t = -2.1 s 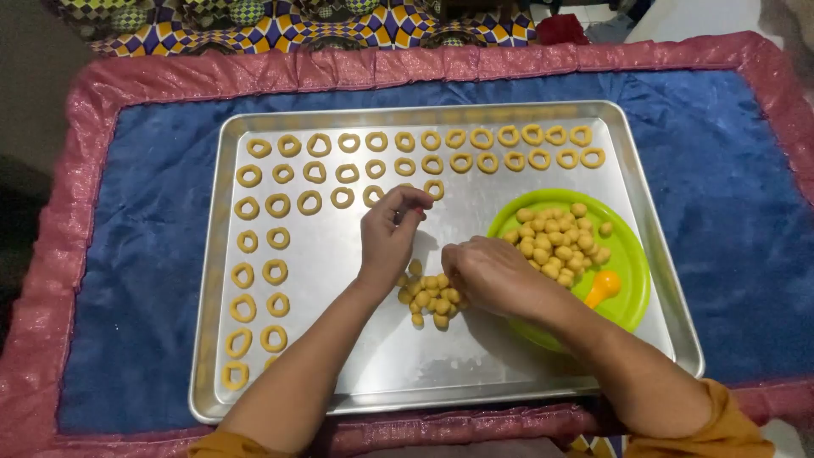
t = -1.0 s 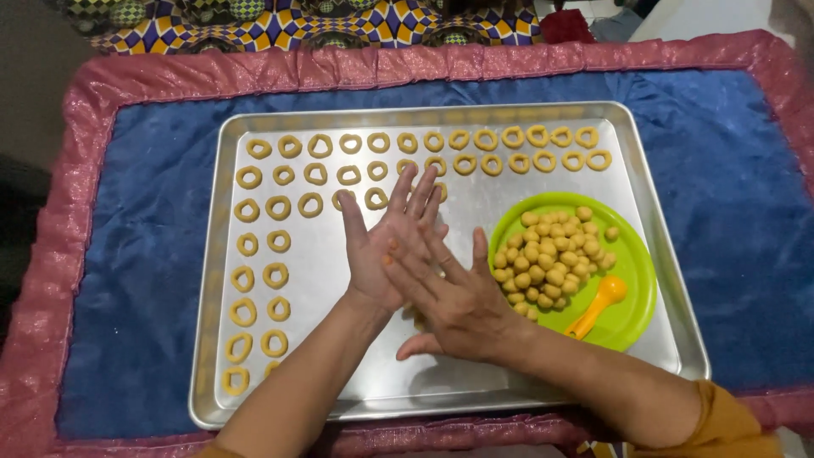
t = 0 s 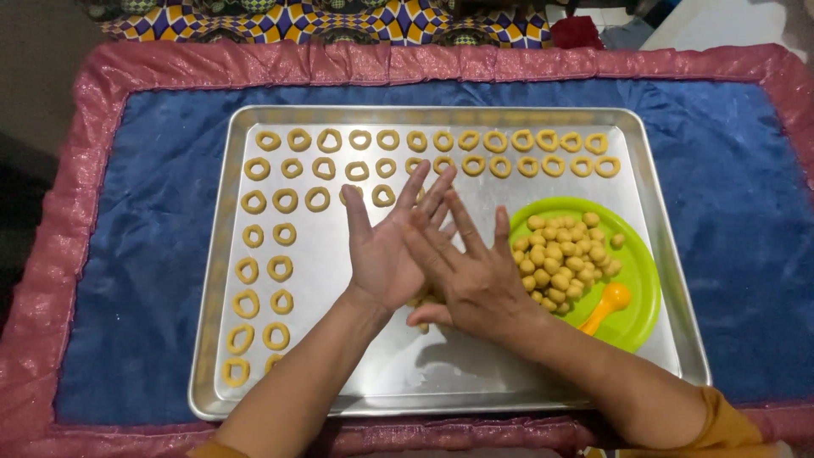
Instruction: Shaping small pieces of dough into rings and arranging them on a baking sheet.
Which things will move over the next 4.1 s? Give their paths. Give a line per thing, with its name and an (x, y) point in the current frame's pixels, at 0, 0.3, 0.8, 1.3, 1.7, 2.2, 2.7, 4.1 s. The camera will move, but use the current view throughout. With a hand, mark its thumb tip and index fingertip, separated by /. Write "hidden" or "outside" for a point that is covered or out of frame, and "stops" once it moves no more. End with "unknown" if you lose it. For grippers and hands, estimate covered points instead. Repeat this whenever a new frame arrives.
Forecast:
left hand: (333, 191)/(427, 160) (333, 193)/(426, 160) (348, 187)/(451, 169) (340, 186)/(435, 160) (340, 188)/(441, 163) (350, 187)/(458, 169) (342, 193)/(441, 170) (361, 191)/(459, 181)
right hand: (405, 328)/(405, 226) (406, 327)/(405, 228) (440, 293)/(448, 184) (410, 357)/(392, 253) (411, 361)/(394, 254) (433, 295)/(447, 189) (412, 359)/(395, 254) (445, 283)/(450, 179)

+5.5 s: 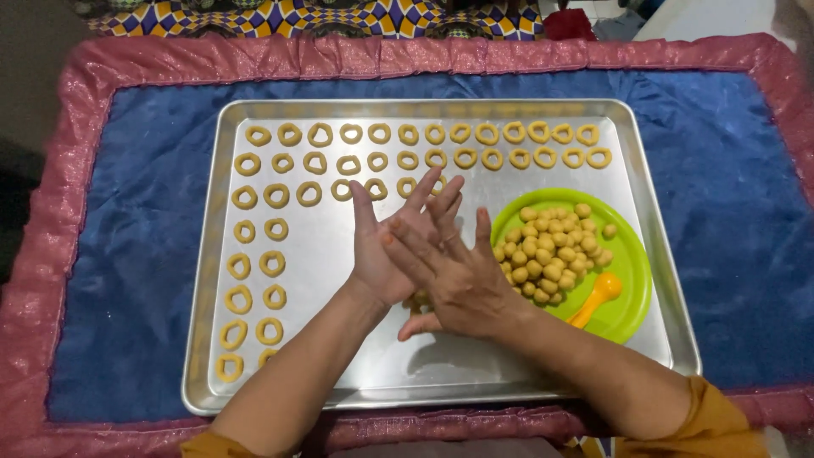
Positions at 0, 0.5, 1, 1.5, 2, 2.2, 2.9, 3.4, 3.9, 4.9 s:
yellow dough piece: hidden hidden hidden hidden (425, 249) (431, 247) (434, 210) (442, 210) (450, 221) (463, 187)
left hand: (343, 188)/(435, 166) (342, 187)/(433, 164) (344, 186)/(438, 165) (350, 186)/(447, 166) (359, 183)/(459, 171) (365, 192)/(456, 176) (440, 198)/(438, 190) (429, 199)/(426, 181) (436, 214)/(447, 200) (430, 187)/(438, 166)
right hand: (394, 339)/(384, 235) (402, 346)/(383, 242) (403, 336)/(395, 229) (398, 357)/(383, 245) (422, 290)/(439, 181) (415, 253)/(429, 217) (431, 233)/(430, 204) (461, 215)/(460, 197) (459, 214)/(462, 202) (463, 181)/(462, 175)

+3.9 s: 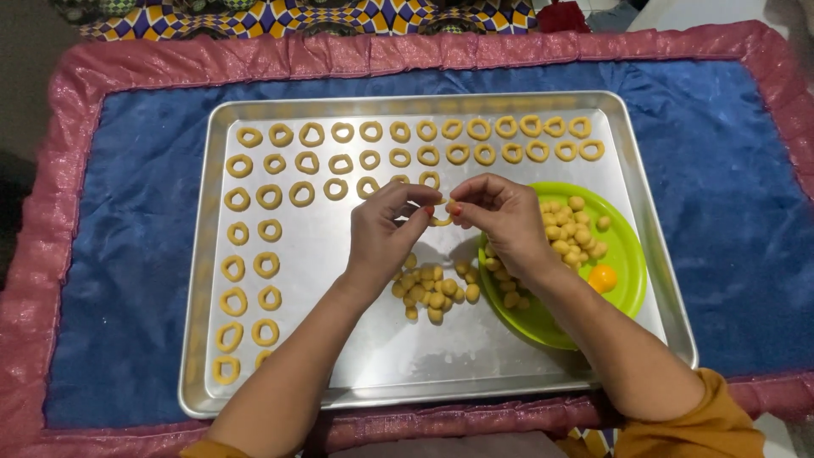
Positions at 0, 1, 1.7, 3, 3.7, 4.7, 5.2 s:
yellow dough piece: (440, 215) (454, 180) (458, 177) (451, 180) stops
left hand: (426, 209)/(435, 193) (420, 181)/(426, 160) (439, 184)/(443, 170) (326, 180)/(410, 151) (310, 181)/(405, 140) (286, 177)/(388, 133) (295, 176)/(400, 140)
right hand: (449, 207)/(452, 195) (455, 174)/(453, 169) (460, 174)/(463, 170) (379, 309)/(390, 205) (377, 358)/(366, 248) (375, 329)/(375, 227) (384, 340)/(362, 240)

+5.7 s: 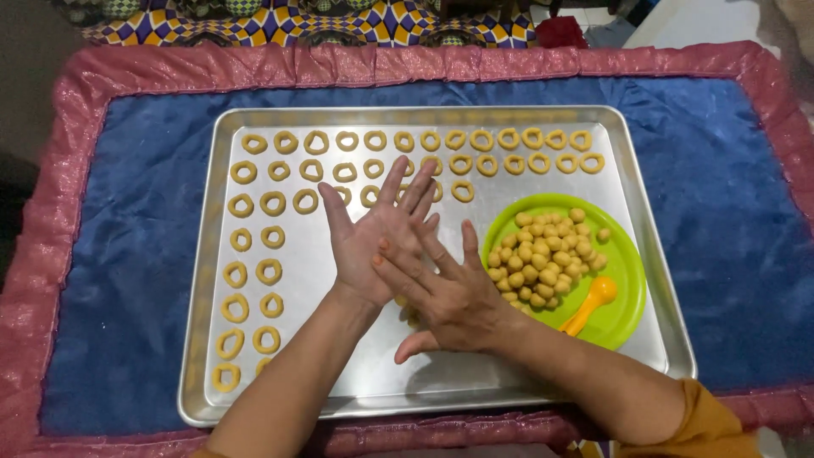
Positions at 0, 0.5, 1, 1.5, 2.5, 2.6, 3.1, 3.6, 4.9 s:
yellow dough piece: hidden (402, 239) hidden hidden (413, 235) (428, 241) (417, 243) (406, 245) (403, 247)
left hand: (314, 192)/(405, 155) (322, 191)/(416, 160) (316, 190)/(410, 159) (319, 189)/(408, 157) (332, 191)/(433, 164) (342, 195)/(437, 174) (328, 192)/(429, 162) (334, 198)/(432, 171) (349, 188)/(441, 172)
right hand: (395, 367)/(373, 259) (393, 327)/(399, 215) (392, 331)/(388, 227) (398, 363)/(377, 259) (399, 306)/(413, 202) (419, 289)/(434, 181) (396, 359)/(383, 245) (394, 322)/(403, 219) (406, 340)/(400, 225)

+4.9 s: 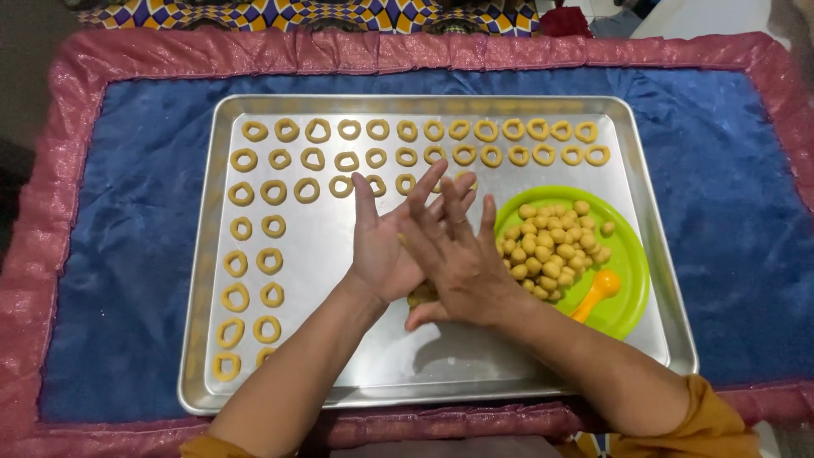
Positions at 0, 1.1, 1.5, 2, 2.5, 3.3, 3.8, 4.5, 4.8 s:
yellow dough piece: (402, 238) hidden hidden (421, 241) (434, 229) (436, 203) (446, 214) (453, 222) (458, 213)
left hand: (348, 177)/(442, 162) (340, 183)/(435, 160) (342, 180)/(438, 155) (346, 176)/(449, 160) (416, 183)/(452, 170) (420, 186)/(414, 177) (431, 200)/(435, 191) (436, 215)/(450, 207) (442, 208)/(453, 188)
right hand: (404, 332)/(399, 216) (391, 335)/(382, 228) (389, 353)/(374, 238) (410, 295)/(426, 186) (440, 213)/(442, 204) (452, 212)/(460, 198) (456, 210)/(456, 186) (450, 213)/(454, 204) (458, 203)/(462, 196)

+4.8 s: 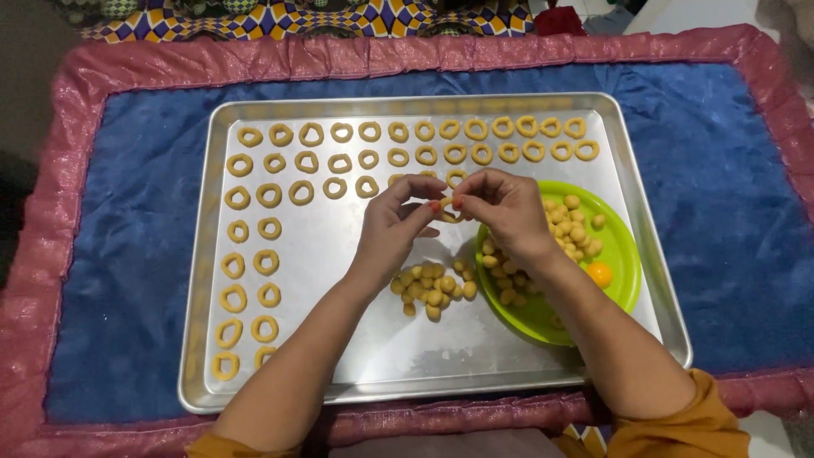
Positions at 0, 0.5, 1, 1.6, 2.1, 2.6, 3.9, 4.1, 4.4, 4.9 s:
yellow dough piece: (448, 210) (487, 178) (482, 175) stops
yellow dough piece: hidden hidden hidden hidden hidden hidden (408, 222) (393, 238) hidden hidden
left hand: (435, 206)/(445, 186) (437, 201)/(439, 179) (435, 210)/(439, 194) (434, 210)/(439, 195) (357, 172)/(415, 155) (320, 176)/(407, 135) (341, 179)/(430, 156) (339, 179)/(425, 155) (337, 181)/(422, 154) (336, 182)/(429, 156)
right hand: (452, 200)/(455, 194) (480, 173)/(481, 170) (483, 173)/(487, 170) (469, 232)/(470, 233) (388, 265)/(385, 226) (377, 319)/(389, 211) (390, 291)/(412, 189) (392, 326)/(394, 217) (387, 330)/(389, 223) (392, 352)/(375, 244)

